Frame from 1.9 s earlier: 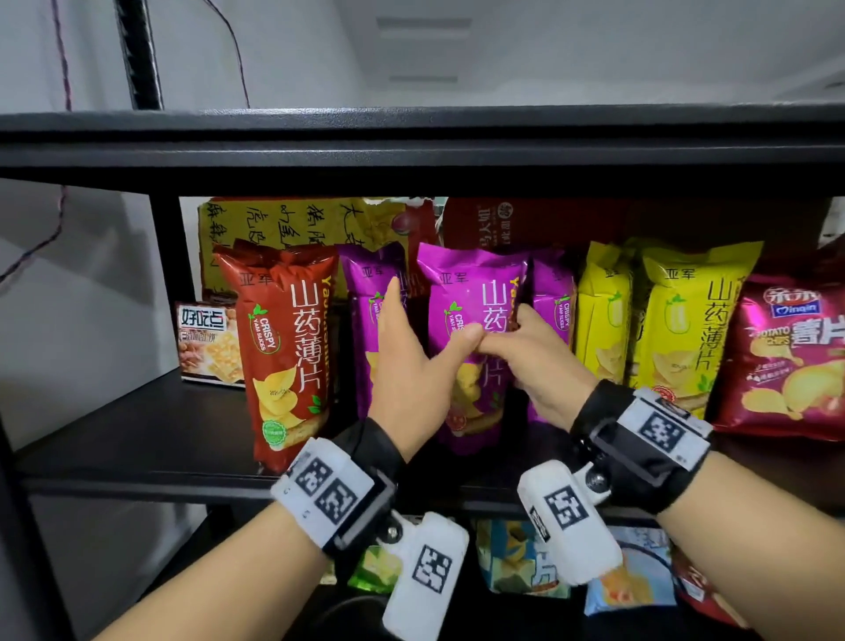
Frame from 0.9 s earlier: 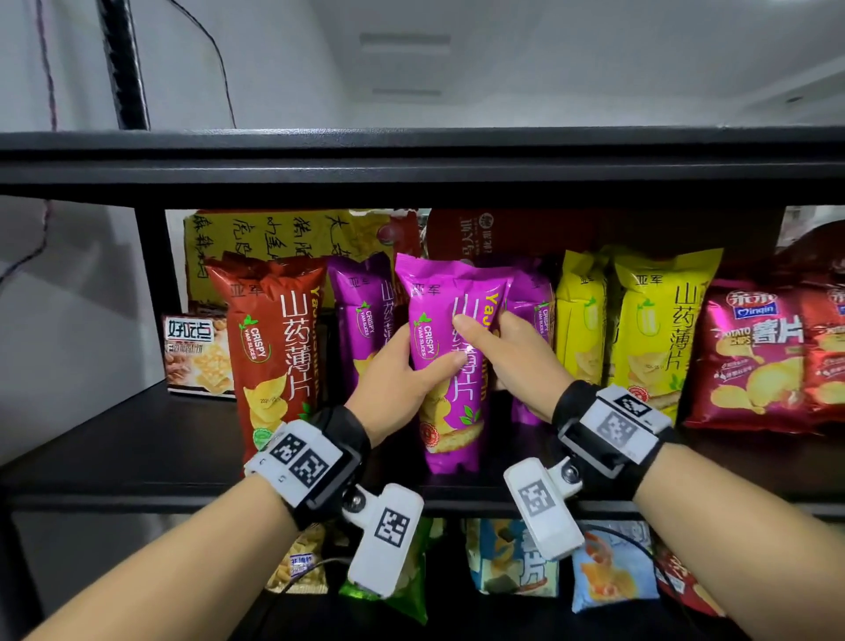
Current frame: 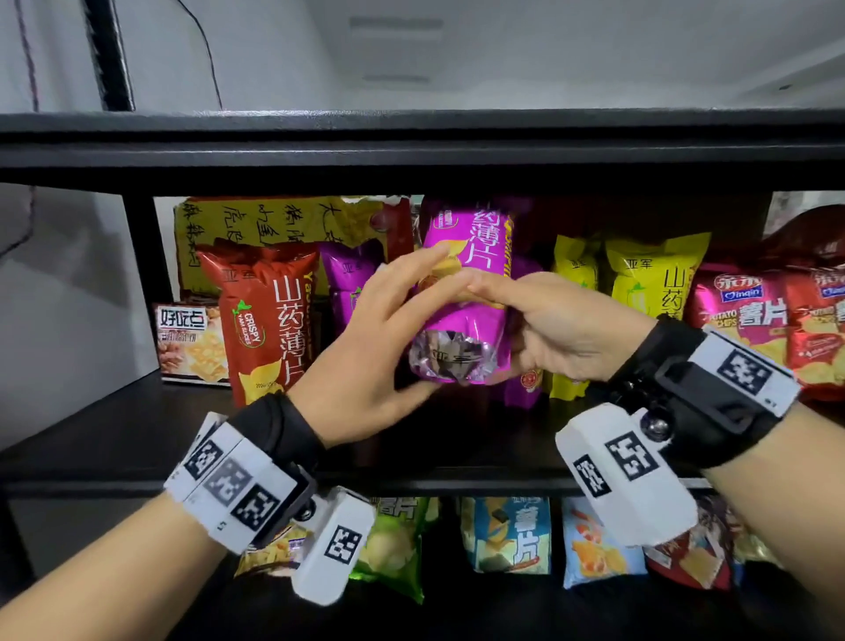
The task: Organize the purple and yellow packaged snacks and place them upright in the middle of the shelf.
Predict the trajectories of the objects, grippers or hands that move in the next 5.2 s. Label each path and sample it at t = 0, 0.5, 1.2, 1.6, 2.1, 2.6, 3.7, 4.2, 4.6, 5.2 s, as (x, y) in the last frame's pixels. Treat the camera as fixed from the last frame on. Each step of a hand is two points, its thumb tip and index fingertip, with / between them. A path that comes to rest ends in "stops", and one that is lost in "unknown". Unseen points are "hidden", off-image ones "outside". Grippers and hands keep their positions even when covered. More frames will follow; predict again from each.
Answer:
purple yam chips bag: (465, 291) (457, 296) (496, 319) (473, 346) (441, 342) (450, 329) (446, 329) (437, 312) (414, 295) hidden
purple yam chips bag: (351, 293) (351, 293) (351, 293) (351, 293) (351, 293) (351, 293) (351, 293) (359, 303) (367, 298) (376, 293)
left hand: (439, 369)/(464, 276) (470, 306)/(447, 195) (466, 348)/(488, 306) (501, 396)/(487, 298) (494, 367)/(452, 292) (452, 323)/(442, 303) (439, 340)/(371, 284) (403, 329)/(324, 286) (378, 329)/(350, 298) (378, 335)/(341, 282)
right hand: (463, 282)/(442, 306) (451, 352)/(452, 276) (467, 337)/(451, 348) (471, 335)/(450, 338) (496, 305)/(460, 297) (457, 321)/(429, 324) (433, 383)/(439, 349) (435, 342)/(458, 324) (411, 328)/(414, 319) (407, 318)/(402, 325)

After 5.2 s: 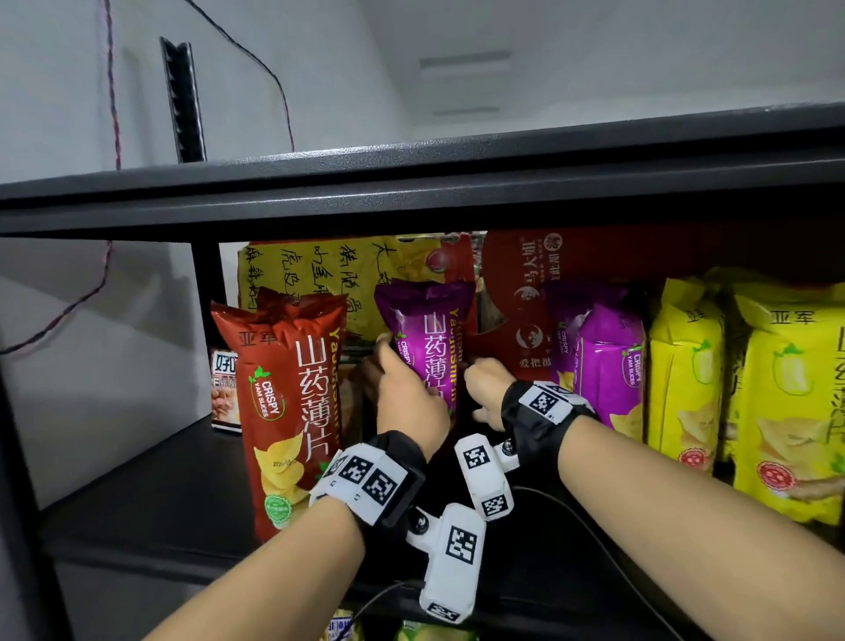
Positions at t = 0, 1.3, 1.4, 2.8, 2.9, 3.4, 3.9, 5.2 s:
purple yam chips bag: (605, 367) (567, 384) (565, 389) (522, 423) (546, 397) (538, 421) (500, 411) (529, 404)
left hand: (430, 394)/(389, 332) (581, 393)/(537, 333) (571, 408)/(542, 333) (503, 456)/(501, 415) (459, 430)/(461, 351) (562, 481)/(535, 327) (543, 366)/(494, 286) (521, 419)/(537, 425)
right hand: (465, 369)/(460, 376) (619, 341)/(632, 316) (603, 336)/(593, 321) (518, 477)/(517, 442) (537, 437)/(529, 421) (655, 387)/(573, 307) (556, 441)/(553, 387) (566, 421)/(544, 381)

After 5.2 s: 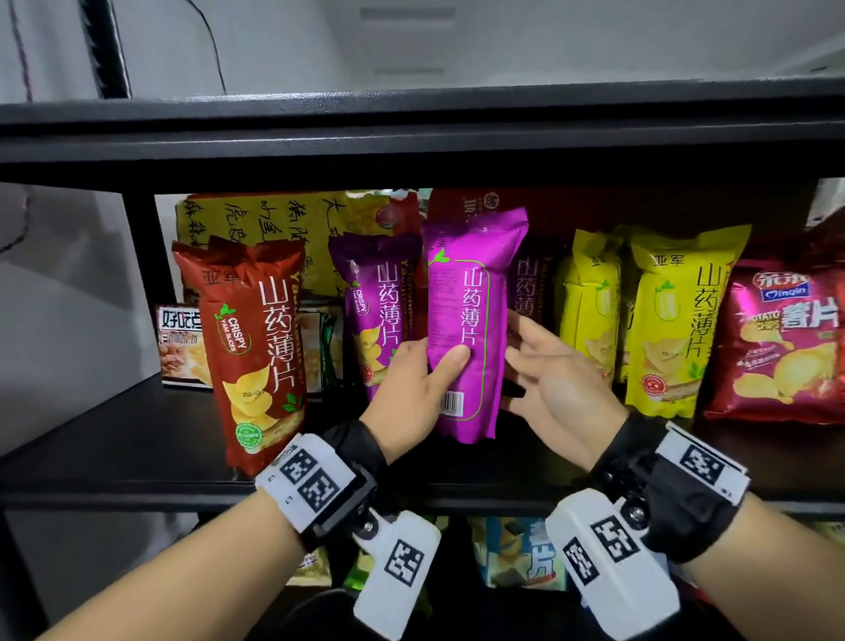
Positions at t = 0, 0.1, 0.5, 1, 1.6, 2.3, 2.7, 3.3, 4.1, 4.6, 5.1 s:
purple yam chips bag: (469, 328) (469, 335) (448, 341) (386, 326) (374, 323) stops
purple yam chips bag: (529, 297) (529, 297) (529, 297) (519, 308) (498, 308) (493, 332) (481, 345) (482, 349) (482, 352) (512, 342) (509, 331)
left hand: (463, 347)/(476, 351) (460, 348)/(469, 353) (441, 343)/(439, 348) (402, 353)/(371, 327) (380, 346)/(355, 319) (469, 353)/(399, 290) (481, 280)/(459, 267) (458, 269)/(471, 281) (488, 430)/(470, 337) (514, 413)/(524, 290) (506, 264)/(483, 236)
right hand: (499, 347)/(481, 315) (490, 358)/(471, 335) (442, 372)/(463, 350) (499, 330)/(519, 319) (465, 309)/(507, 307) (475, 339)/(488, 320) (482, 322)/(479, 299) (503, 256)/(478, 281) (474, 412)/(477, 367) (521, 292)/(490, 310) (511, 382)/(505, 315)

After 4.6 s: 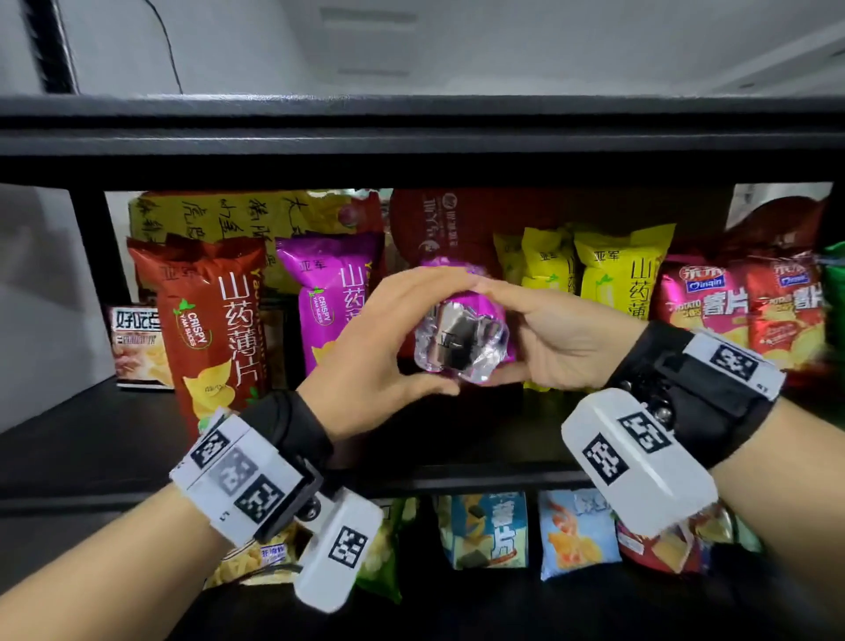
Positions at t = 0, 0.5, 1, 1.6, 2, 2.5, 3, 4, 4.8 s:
purple yam chips bag: (462, 328) (458, 317) (472, 286) (475, 315) (461, 318) (417, 333) (453, 326) (400, 326) (399, 318)
left hand: (466, 394)/(473, 280) (454, 256)/(435, 231) (485, 313)/(463, 248) (483, 383)/(478, 281) (476, 339)/(468, 288) (444, 337)/(425, 309) (386, 329)/(350, 273) (419, 342)/(375, 311) (425, 327)/(380, 288)
right hand: (470, 282)/(445, 301) (464, 366)/(459, 305) (495, 301)/(467, 327) (488, 300)/(449, 312) (469, 316)/(459, 288) (465, 350)/(464, 317) (444, 354)/(441, 338) (428, 338)/(418, 324) (437, 307)/(429, 312)

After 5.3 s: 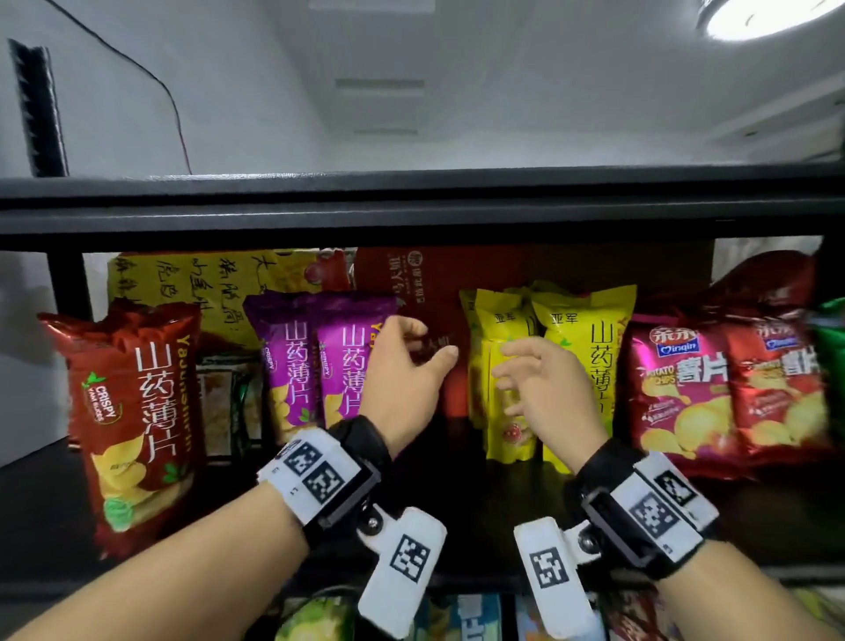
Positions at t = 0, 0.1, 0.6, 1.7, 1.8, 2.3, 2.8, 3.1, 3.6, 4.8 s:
yellow yam chips bag: (506, 377) (506, 377) (500, 377) (455, 413) (454, 412) (450, 385) (401, 386) (383, 381) (397, 400) (463, 415)
left hand: (452, 348)/(426, 333) (501, 357)/(464, 343) (509, 364)/(481, 338) (464, 466)/(440, 397) (464, 494)/(441, 414) (417, 478)/(436, 361) (416, 445)/(408, 327) (391, 400)/(372, 311) (392, 353)/(384, 311) (505, 493)/(464, 457)
right hand: (517, 370)/(495, 354) (536, 379)/(518, 356) (537, 362)/(553, 334) (451, 437)/(460, 390) (444, 468)/(456, 412) (448, 343)/(431, 358) (465, 351)/(424, 427) (392, 456)/(416, 360) (410, 458)/(433, 380) (493, 401)/(459, 390)

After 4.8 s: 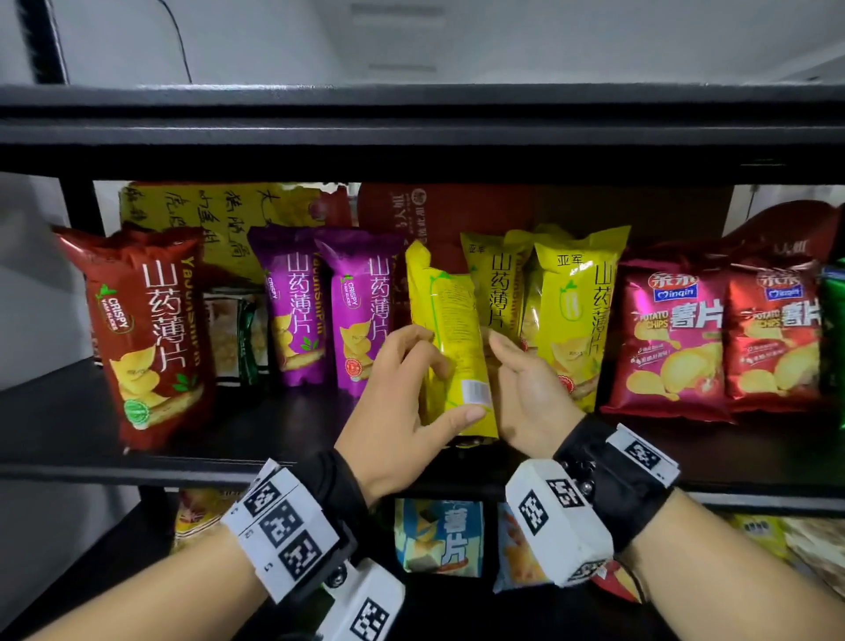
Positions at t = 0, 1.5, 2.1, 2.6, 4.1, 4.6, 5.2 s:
yellow yam chips bag: (452, 344) (460, 322) (460, 383) (452, 330) (419, 307) (428, 302) (413, 300)
left hand: (482, 411)/(449, 381) (431, 384)/(430, 352) (430, 395)/(429, 355) (402, 360)/(377, 311) (362, 302)/(285, 226) (346, 284)/(316, 217) (338, 284)/(355, 238)
right hand: (483, 335)/(452, 324) (457, 393)/(456, 349) (461, 377)/(455, 358) (439, 373)/(446, 344) (393, 342)/(411, 342) (414, 333)/(443, 324) (408, 327)/(431, 318)

